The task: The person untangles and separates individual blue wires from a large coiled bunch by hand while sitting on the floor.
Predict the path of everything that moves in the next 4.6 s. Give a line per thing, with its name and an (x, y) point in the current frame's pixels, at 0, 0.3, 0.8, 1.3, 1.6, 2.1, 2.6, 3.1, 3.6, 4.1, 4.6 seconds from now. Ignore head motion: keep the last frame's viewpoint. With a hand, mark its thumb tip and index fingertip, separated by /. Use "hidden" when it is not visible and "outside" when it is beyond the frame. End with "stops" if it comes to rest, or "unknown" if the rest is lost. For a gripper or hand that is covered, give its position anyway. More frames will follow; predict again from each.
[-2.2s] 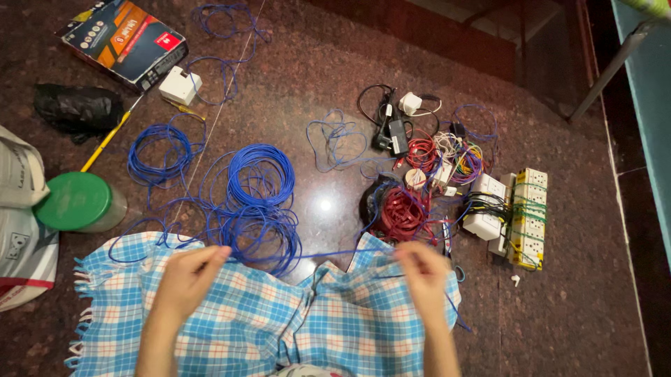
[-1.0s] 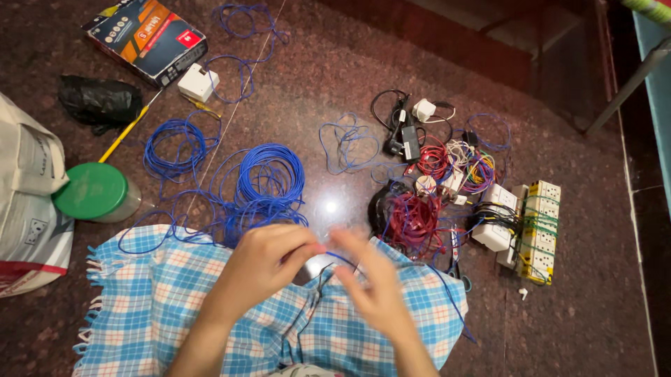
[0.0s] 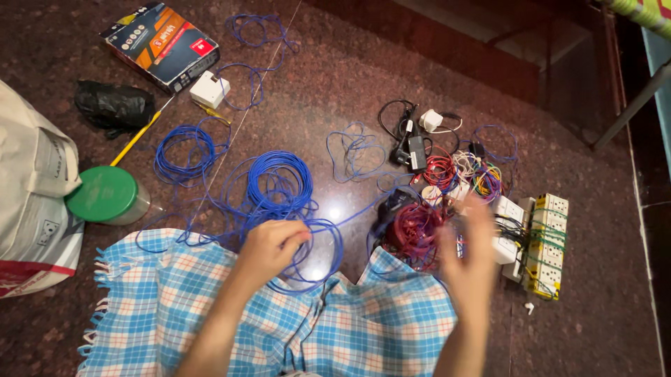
large coiled bunch of blue wire: (285, 222) (299, 223) (286, 221) (293, 222) (245, 195) (233, 213) (230, 207) (235, 203) (237, 202) (228, 202) (228, 201)
left hand: (307, 236)/(306, 230) (350, 254)/(346, 247) (317, 264)/(312, 251) (277, 235)/(298, 214) (189, 162)/(201, 150) (230, 240)/(238, 195) (370, 277)/(376, 227) (216, 237)/(209, 239) (161, 252)/(153, 264) (252, 265)/(250, 266) (323, 295)/(310, 291)
right hand: (442, 228)/(455, 204) (355, 245)/(356, 233) (330, 254)/(327, 254) (387, 251)/(385, 257) (502, 247)/(499, 248) (469, 231)/(461, 232) (397, 248)/(391, 250) (489, 244)/(478, 249) (512, 226)/(501, 233) (430, 211)/(444, 187) (324, 271)/(337, 274)

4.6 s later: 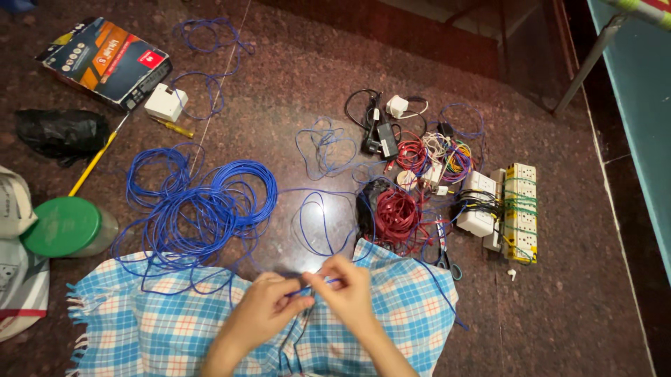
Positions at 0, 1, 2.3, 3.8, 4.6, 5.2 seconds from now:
large coiled bunch of blue wire: (201, 218) (207, 225) (204, 240) (221, 239) (213, 239) (214, 245)
left hand: (310, 301)/(297, 299) (321, 298)/(315, 293) (184, 273)/(150, 279) (223, 352)/(213, 356) (334, 288)/(328, 287) (141, 272)/(119, 294)
right hand: (309, 276)/(322, 278) (318, 293)/(310, 277) (521, 240)/(529, 249) (454, 186)/(447, 186) (337, 277)/(335, 296) (559, 232)/(553, 233)

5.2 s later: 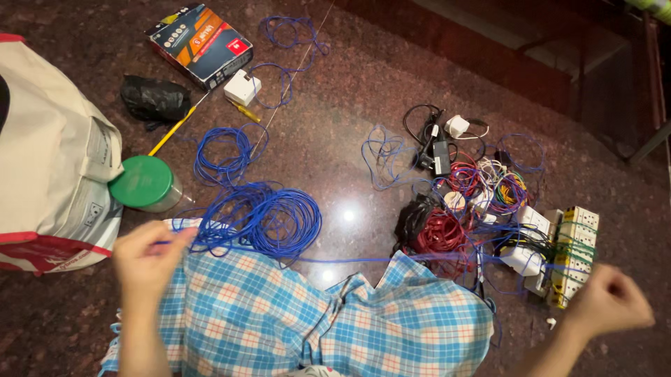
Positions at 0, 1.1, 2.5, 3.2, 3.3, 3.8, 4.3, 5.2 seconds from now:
large coiled bunch of blue wire: (260, 220) (257, 222) (254, 217) (264, 214) (262, 213) (264, 216) (267, 212) (273, 211)
left hand: (197, 230)/(175, 245) (77, 260)/(74, 291) (297, 227)/(279, 244) (239, 217)/(232, 241) (206, 210)/(206, 232) (341, 218)/(333, 231) (224, 193)/(219, 212) (246, 192)/(240, 206)
right hand: (604, 278)/(596, 278) (654, 310)/(649, 318) (450, 227)/(457, 228) (498, 237)/(490, 250) (531, 244)/(521, 263) (341, 226)/(339, 229) (450, 218)/(446, 224) (451, 211)/(444, 212)

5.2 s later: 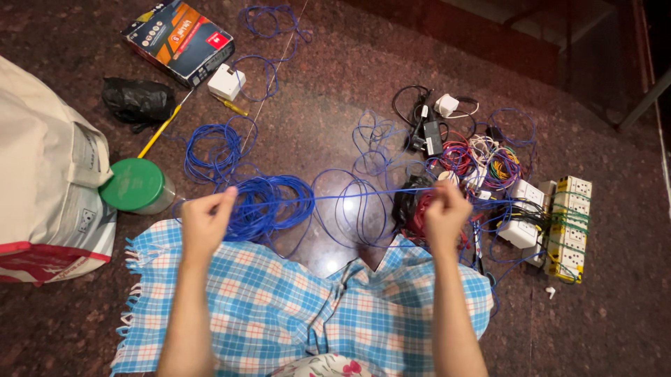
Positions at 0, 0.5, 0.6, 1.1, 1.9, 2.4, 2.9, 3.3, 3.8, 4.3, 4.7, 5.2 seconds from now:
large coiled bunch of blue wire: (262, 206) (254, 207) (261, 208) (226, 212) (199, 263) (236, 199) (247, 264) (249, 263) (234, 267) (234, 271) (233, 268) (240, 233)
left hand: (233, 190)/(228, 205) (322, 213)/(309, 227) (333, 214)/(323, 226) (251, 188)/(243, 207) (214, 247)/(185, 258) (235, 206)/(235, 205) (266, 242)/(244, 241) (236, 256)/(246, 232) (197, 257)/(206, 235) (219, 266)/(227, 243) (181, 266)/(192, 235) (223, 221)/(209, 209)
right hand: (441, 191)/(435, 193) (369, 207)/(364, 205) (332, 213)/(333, 232) (432, 206)/(441, 234) (396, 189)/(408, 213) (386, 191)/(397, 213) (419, 199)/(426, 220) (472, 197)/(467, 217) (455, 206)/(463, 208) (258, 257)/(266, 247) (355, 210)/(354, 215) (386, 205)/(402, 228)

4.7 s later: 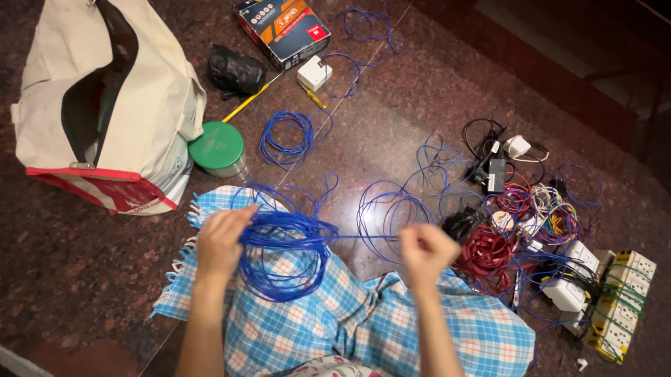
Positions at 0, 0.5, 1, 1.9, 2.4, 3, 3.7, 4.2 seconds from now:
large coiled bunch of blue wire: (283, 249) (295, 219) (302, 251) (291, 242) (282, 214) (171, 242) (191, 305) (192, 307)
left hand: (235, 233)/(254, 208) (278, 203)/(267, 188) (301, 280)/(318, 256) (286, 246)/(282, 203) (260, 227)/(273, 199) (139, 280)/(144, 238) (247, 237)/(237, 207) (249, 231)/(240, 230)
right hand: (410, 230)/(408, 235) (447, 235)/(457, 261) (424, 228)/(433, 251) (386, 245)/(401, 266) (444, 258)/(455, 283) (500, 254)/(501, 285) (337, 294)/(337, 263) (416, 258)/(398, 260)

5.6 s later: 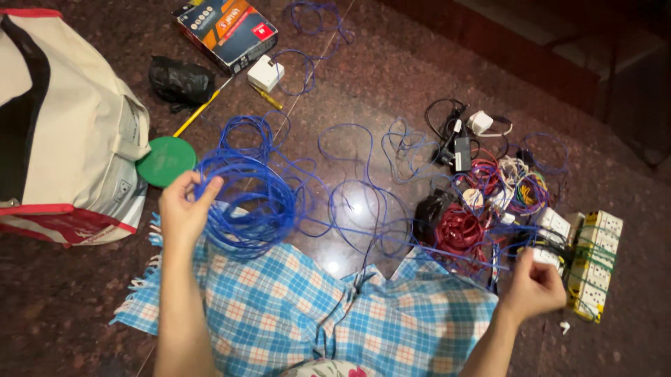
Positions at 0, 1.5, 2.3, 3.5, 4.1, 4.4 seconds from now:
large coiled bunch of blue wire: (244, 202) (228, 219) (235, 219) stops
left hand: (220, 182)/(209, 190) (290, 219)/(287, 197) (301, 230)/(290, 201) (292, 241)/(290, 229) (281, 241)/(289, 205) (281, 238)/(275, 221)
right hand: (530, 250)/(522, 268) (452, 227)/(466, 218) (314, 205)/(317, 193) (308, 254)/(308, 253) (316, 250)/(318, 233) (327, 244)/(330, 231)

